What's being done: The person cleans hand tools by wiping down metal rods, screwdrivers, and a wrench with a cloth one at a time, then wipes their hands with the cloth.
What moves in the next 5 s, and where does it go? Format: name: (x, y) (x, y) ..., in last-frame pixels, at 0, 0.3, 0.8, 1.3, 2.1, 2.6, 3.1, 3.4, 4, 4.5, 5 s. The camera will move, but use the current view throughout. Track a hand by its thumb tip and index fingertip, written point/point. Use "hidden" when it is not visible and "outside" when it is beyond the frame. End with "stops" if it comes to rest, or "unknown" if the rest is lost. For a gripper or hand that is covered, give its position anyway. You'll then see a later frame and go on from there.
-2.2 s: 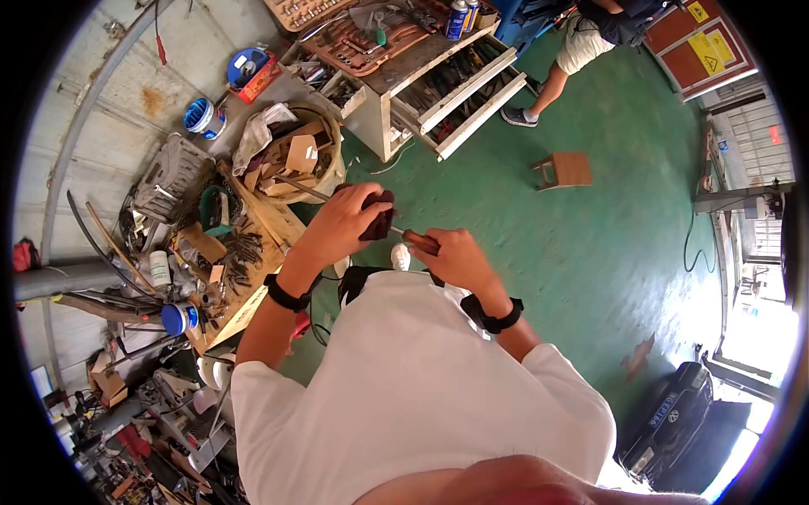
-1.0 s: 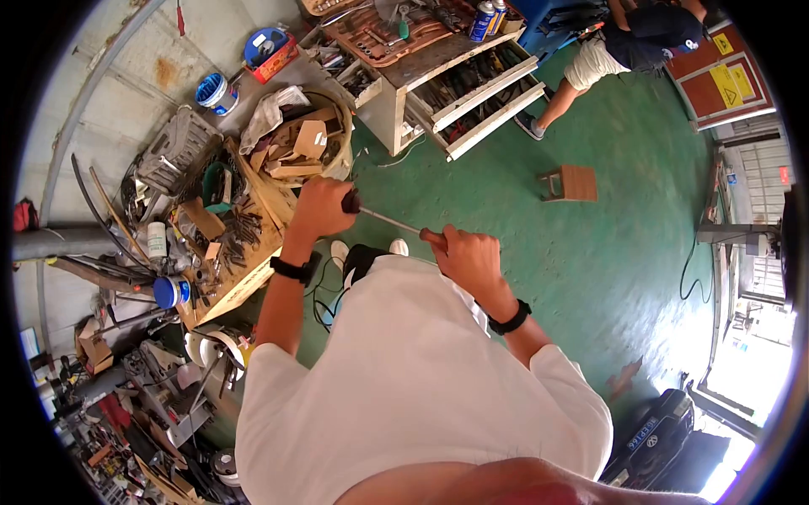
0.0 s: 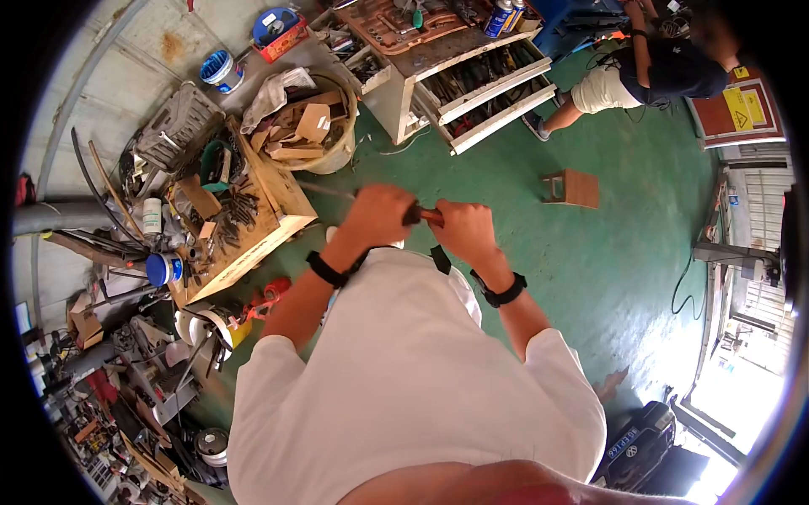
dark maroon cloth: (410, 213) (381, 215) (356, 181) (427, 195) (405, 202) (378, 176) (394, 162) (266, 47) (380, 113) (369, 110) (364, 107)
long red-handled screwdriver: (377, 202) (403, 216) (503, 146) (393, 148) (429, 204) (439, 198) (400, 173) (408, 146) (388, 103) (372, 115) (376, 118)
left hand: (408, 221)/(404, 211) (384, 221)/(379, 211) (343, 180)/(350, 163) (420, 190)/(422, 170) (402, 216)/(404, 192) (354, 196)/(378, 153) (379, 187)/(405, 159) (266, 48)/(248, 31) (356, 149)/(378, 90) (356, 110)/(369, 95) (361, 97)/(361, 82)
right hand: (436, 216)/(447, 219) (467, 227)/(478, 231) (511, 211)/(517, 224) (434, 217)/(438, 233) (434, 208)/(454, 211) (455, 212)/(469, 223) (420, 190)/(433, 205) (433, 178)/(435, 205) (406, 135)/(405, 166) (394, 144)/(400, 156) (396, 148)/(401, 159)

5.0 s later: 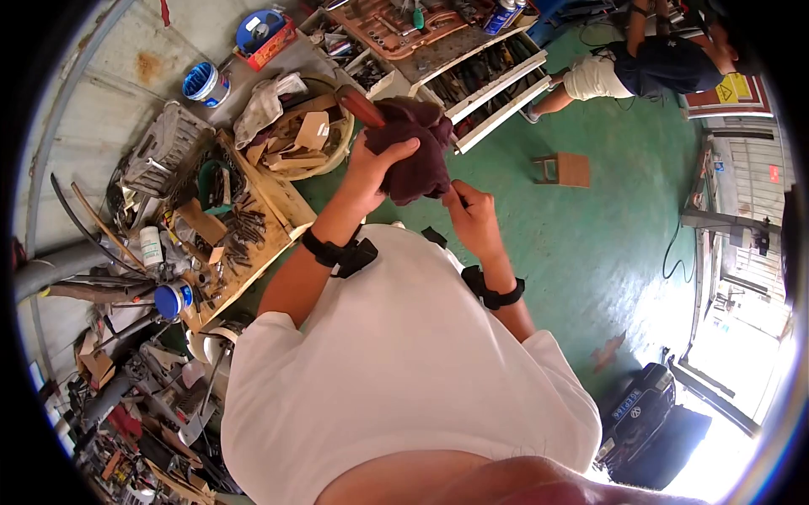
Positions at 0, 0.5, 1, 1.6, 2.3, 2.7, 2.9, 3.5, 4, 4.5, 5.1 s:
dark maroon cloth: (413, 151) (400, 166) (392, 196) (367, 195) (382, 177) (347, 177) (397, 214) (348, 161) (374, 182) (349, 159) (395, 192)
long red-handled screwdriver: (418, 155) (430, 177) (413, 198) (414, 202) (395, 205) (389, 211) (389, 207) (382, 201) (386, 162) (368, 181) (384, 185)
left hand: (413, 144)/(403, 121) (405, 156)/(393, 130) (402, 185)/(388, 161) (368, 173)/(356, 149) (397, 177)/(387, 164) (360, 170)/(345, 166) (401, 193)/(389, 175) (359, 155)/(344, 151) (367, 174)/(368, 164) (331, 174)/(335, 157) (383, 207)/(399, 177)
right hand: (443, 188)/(445, 197) (453, 195)/(456, 203) (446, 216)/(451, 225) (448, 228)/(457, 238) (434, 220)/(445, 233) (427, 230)/(438, 243) (418, 218)/(426, 226) (412, 216)/(422, 225) (399, 200)/(413, 206) (396, 211)/(407, 214) (406, 214)/(413, 215)

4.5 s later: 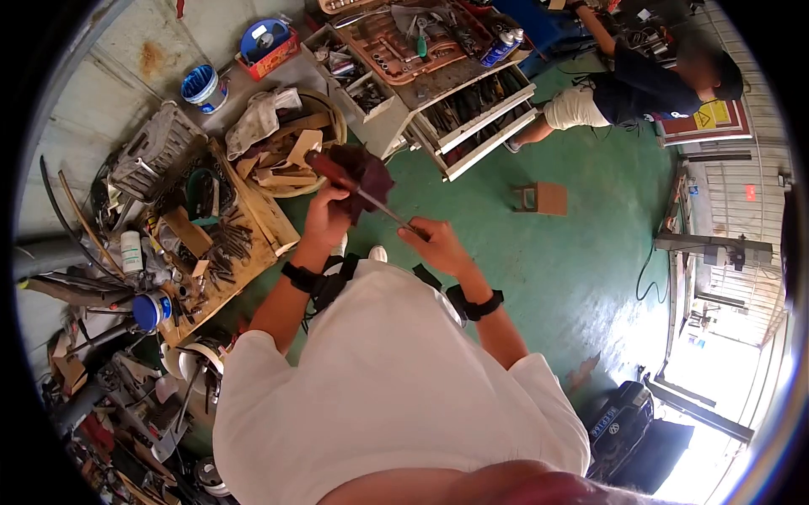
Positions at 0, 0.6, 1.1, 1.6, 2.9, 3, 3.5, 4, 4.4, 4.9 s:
dark maroon cloth: (358, 181) (405, 216) (379, 179) (367, 161) (395, 189) (397, 185) (432, 169) (481, 208) (474, 259) (362, 230)
long red-handled screwdriver: (375, 203) (390, 208) (392, 193) (364, 176) (403, 186) (409, 191) (501, 225) (515, 235) (485, 266) (505, 242)
left hand: (339, 194)/(343, 177) (392, 230)/(410, 202) (376, 192)/(367, 163) (370, 168)/(358, 141) (394, 202)/(400, 183) (392, 196)/(400, 178) (420, 176)/(432, 159) (480, 220)/(490, 194) (466, 275)/(488, 244) (367, 243)/(362, 216)
right hand: (402, 234)/(411, 238) (411, 237)/(417, 239) (408, 222)/(414, 227) (391, 205)/(391, 210) (418, 200)/(439, 197) (419, 214)/(441, 214) (527, 257)/(539, 268) (527, 261)/(531, 259) (504, 278)/(508, 271) (518, 266)/(528, 267)

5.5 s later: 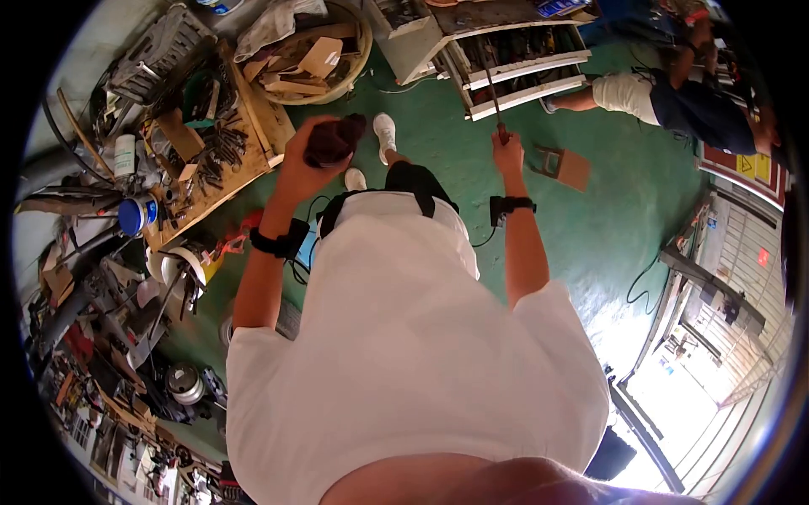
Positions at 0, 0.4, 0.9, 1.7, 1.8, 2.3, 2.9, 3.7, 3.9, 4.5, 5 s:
dark maroon cloth: (334, 139) (327, 84) (329, 56) (303, 74) (309, 77) (290, 83) (273, 54) outside outside (401, 1) (432, 5)
long red-handled screwdriver: (494, 101) (490, 79) (484, 49) hidden hidden hidden hidden hidden hidden hidden hidden
flat metal file: hidden hidden hidden hidden hidden hidden outside (402, 3) (420, 5) outside outside
left hand: (349, 157)/(339, 121) (345, 94)/(328, 65) (348, 68)/(331, 41) (273, 50)/(288, 61) (286, 47)/(297, 66) (263, 67)/(278, 78) (241, 31)/(276, 24) (382, 4)/outside outside outside (423, 9)/outside
right hand: (492, 133)/(504, 135) (486, 97)/(498, 99) (479, 64)/(486, 56) (416, 44)/(414, 40) (399, 36)/(396, 30) (371, 12)/(372, 4) outside (428, 17)/outside (432, 18)/outside (404, 6)/outside outside

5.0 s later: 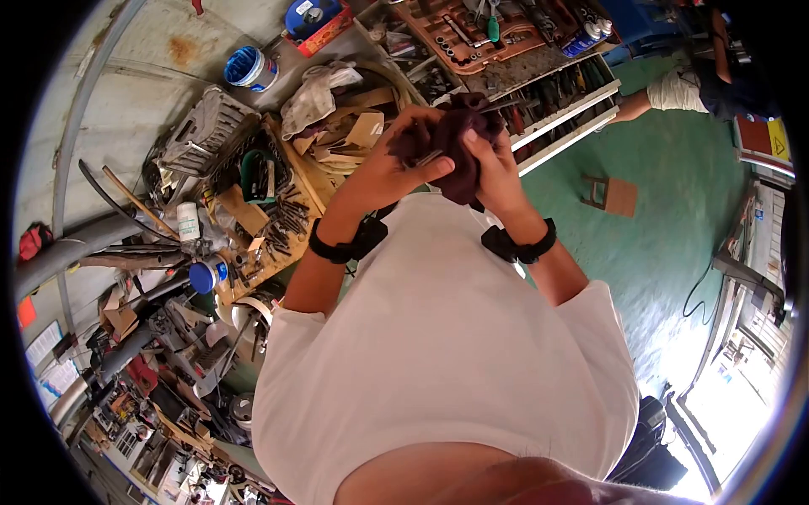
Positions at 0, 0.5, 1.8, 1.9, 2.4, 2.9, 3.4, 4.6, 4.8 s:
dark maroon cloth: (458, 145) (464, 160) (444, 153) (455, 150) (478, 142) (477, 157) (465, 146) (405, 172) (416, 171)
flat metal file: (465, 128) (468, 133) (438, 116) (437, 118) (404, 100) (396, 120) (429, 122) (385, 179) (390, 180)
left hand: (449, 164)/(446, 123) (422, 158)/(436, 126) (420, 141)/(418, 130) (422, 147)/(419, 135) (388, 139)/(390, 130) (380, 152)/(385, 146) (419, 150)/(418, 142) (379, 185)/(376, 175) (384, 182)/(381, 173)
right hand: (462, 133)/(455, 111) (468, 143)/(465, 123) (436, 131)/(436, 112) (445, 132)/(443, 111) (466, 125)/(475, 101) (480, 162)/(462, 109) (480, 140)/(475, 99) (419, 171)/(396, 153) (435, 171)/(414, 149)

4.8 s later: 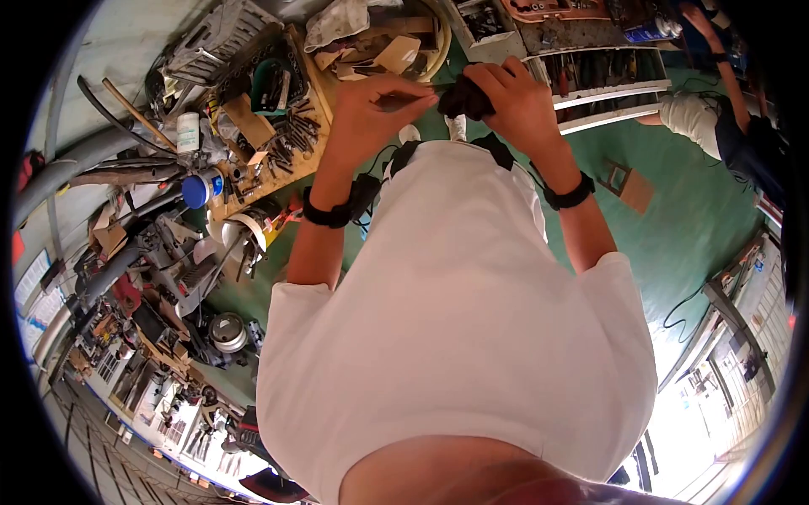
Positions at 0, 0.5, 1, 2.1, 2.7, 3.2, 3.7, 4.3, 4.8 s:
dark maroon cloth: (464, 100) (505, 110) (477, 138) (509, 144) (489, 128) (530, 122) (492, 141) (528, 194) (528, 201)
flat metal file: (436, 101) (492, 95) (447, 110) (468, 80) (468, 69) (477, 91) (457, 131) (488, 176) (501, 182)
left hand: (429, 102)/(428, 91) (488, 100)/(494, 86) (432, 100)/(436, 97) (444, 41)/(460, 59) (471, 82)/(477, 98) (455, 107)/(456, 110) (449, 139)/(435, 137) (471, 176)/(463, 174) (488, 177)/(480, 171)
right hand: (484, 105)/(470, 74) (521, 101)/(510, 83) (481, 154)/(487, 115) (515, 149)/(543, 109) (475, 140)/(516, 99) (510, 128)/(563, 86) (477, 144)/(501, 109) (513, 205)/(528, 166) (516, 212)/(528, 178)

